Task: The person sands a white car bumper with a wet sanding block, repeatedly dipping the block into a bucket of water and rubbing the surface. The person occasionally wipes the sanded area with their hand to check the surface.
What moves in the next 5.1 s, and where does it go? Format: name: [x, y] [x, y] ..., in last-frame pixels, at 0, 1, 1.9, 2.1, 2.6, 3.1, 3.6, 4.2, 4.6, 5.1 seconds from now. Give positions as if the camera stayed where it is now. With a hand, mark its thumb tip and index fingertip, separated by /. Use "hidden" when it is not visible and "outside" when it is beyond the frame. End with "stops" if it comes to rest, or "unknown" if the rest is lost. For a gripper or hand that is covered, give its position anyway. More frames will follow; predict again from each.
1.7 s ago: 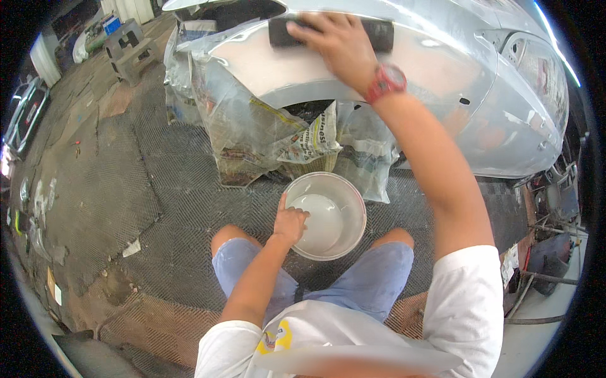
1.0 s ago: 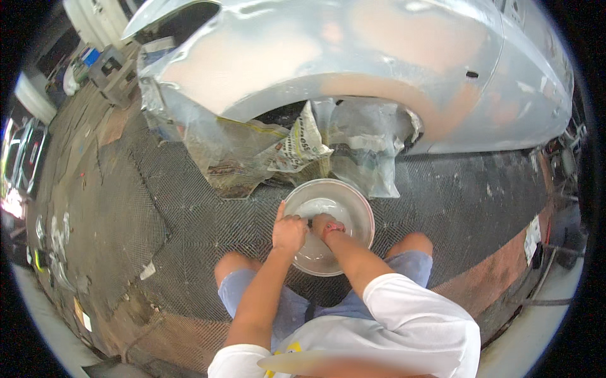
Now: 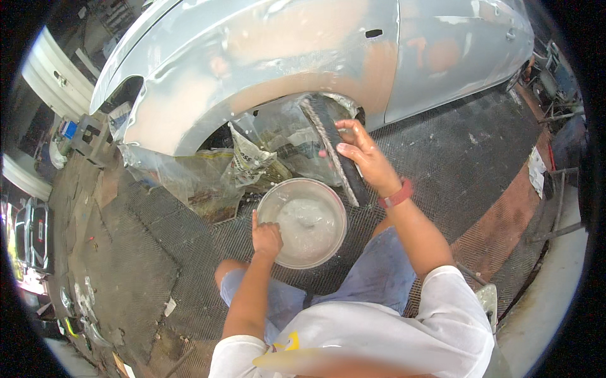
black sanding block: [333, 149] [349, 179] [354, 177] [354, 177] [358, 173] [323, 198] [301, 227] [281, 151] [288, 9] [254, 40]
left hand: [278, 233]/[275, 231] [304, 150]/[308, 158] [324, 47]/[348, 5] [348, 33]/outside [241, 100]/[245, 46] [330, 199]/[318, 198] [309, 228]/[301, 216] [282, 177]/[304, 148] [301, 25]/[325, 2] [271, 49]/[298, 33]
right hand: [338, 149]/[334, 132] [349, 174]/[351, 165] [354, 171]/[359, 160] [354, 172]/[358, 161] [356, 171]/[362, 160] [326, 200]/[325, 183] [321, 212]/[325, 187] [324, 199]/[328, 184] [322, 204]/[326, 190] [323, 204]/[324, 189]

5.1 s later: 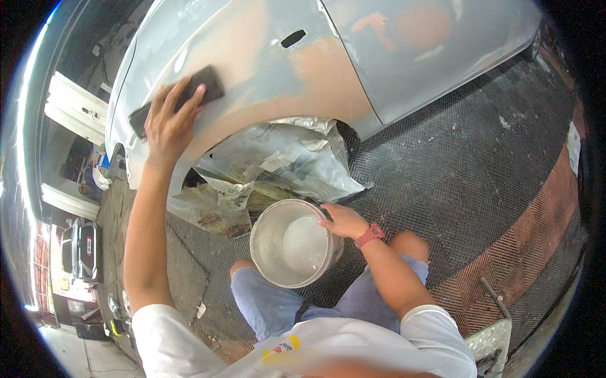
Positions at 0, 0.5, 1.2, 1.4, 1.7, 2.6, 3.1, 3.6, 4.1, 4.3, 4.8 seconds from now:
black sanding block: [176, 102] [192, 82] [214, 41] [218, 47] [228, 24] [203, 41] [186, 50] [183, 39] [191, 35] [151, 93] [150, 94]
left hand: [201, 98]/[211, 77] [224, 73]/[243, 51] [244, 48]/[261, 29] [243, 55]/[264, 37] [253, 36]/[269, 16] [227, 43]/[239, 19] [213, 48]/[219, 22] [203, 38]/[207, 14] [205, 43]/[212, 17] [178, 83]/[183, 59] [172, 87]/[173, 65]
right hand: [318, 222]/[323, 205] [316, 223]/[321, 205] [318, 219]/[324, 202] [317, 220]/[322, 204] [318, 217]/[323, 200] [323, 213]/[329, 197] [321, 213]/[326, 196] [321, 215]/[327, 198] [321, 215]/[328, 199] [321, 217]/[326, 200] [325, 212]/[332, 196]

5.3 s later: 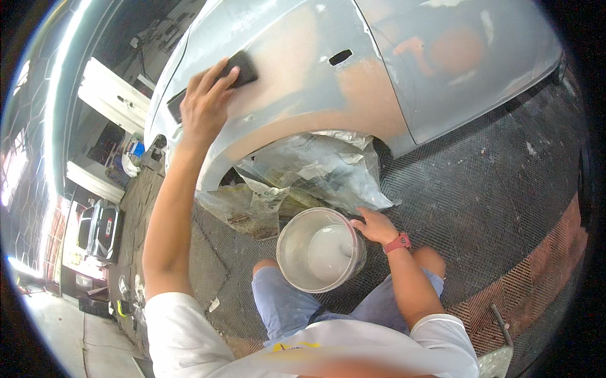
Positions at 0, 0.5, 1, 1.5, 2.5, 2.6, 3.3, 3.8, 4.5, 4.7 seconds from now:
black sanding block: [212, 86] [235, 88] [240, 96] [252, 135] [302, 251] [302, 250] [323, 222] [326, 229] [339, 224] [340, 224]
white plastic bucket: [320, 249] [320, 250] [320, 249] [318, 249] [323, 253] [323, 253] [341, 243] stops
left hand: [238, 83]/[245, 61] [261, 85]/[276, 64] [263, 92]/[281, 76] [270, 143]/[284, 127] [308, 253]/[293, 238] [309, 252]/[295, 237] [330, 231]/[322, 213] [332, 233]/[326, 213] [342, 236]/[343, 216] [342, 235]/[342, 215]
right hand: [351, 223]/[359, 209] [349, 224]/[357, 210] [350, 222]/[358, 210] [354, 223]/[363, 209] [360, 233]/[365, 221] [363, 234]/[367, 222] [359, 227]/[360, 228] [373, 223]/[362, 227] outside [237, 59]/[273, 19]

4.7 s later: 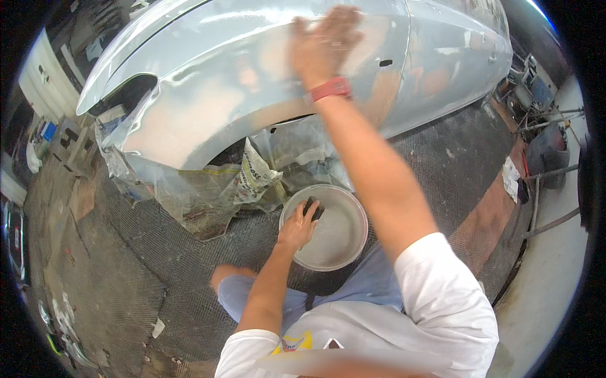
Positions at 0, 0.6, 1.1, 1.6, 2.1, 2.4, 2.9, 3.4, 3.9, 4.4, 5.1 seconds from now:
black sanding block: [312, 212] [309, 213] [330, 200] [330, 210] [330, 211] [331, 210] [338, 203] [303, 227] [303, 225] [311, 223] [314, 223]
left hand: [314, 223]/[314, 202] [311, 222]/[309, 201] [339, 198]/[322, 172] [244, 112]/[254, 61] [356, 79]/[378, 40] [349, 83]/[370, 45] [310, 182]/[302, 156] [313, 229]/[299, 231] [316, 232]/[300, 230] [318, 235]/[307, 226] [320, 238]/[310, 228]
right hand: [294, 20]/[345, 7] [311, 128]/[322, 89] [316, 228]/[333, 215] [329, 231]/[340, 218] [330, 233]/[341, 220] [331, 232]/[341, 220] [329, 221]/[345, 204] [324, 216]/[322, 211] [328, 208]/[323, 213] [305, 179]/[312, 179] [311, 134]/[319, 94]

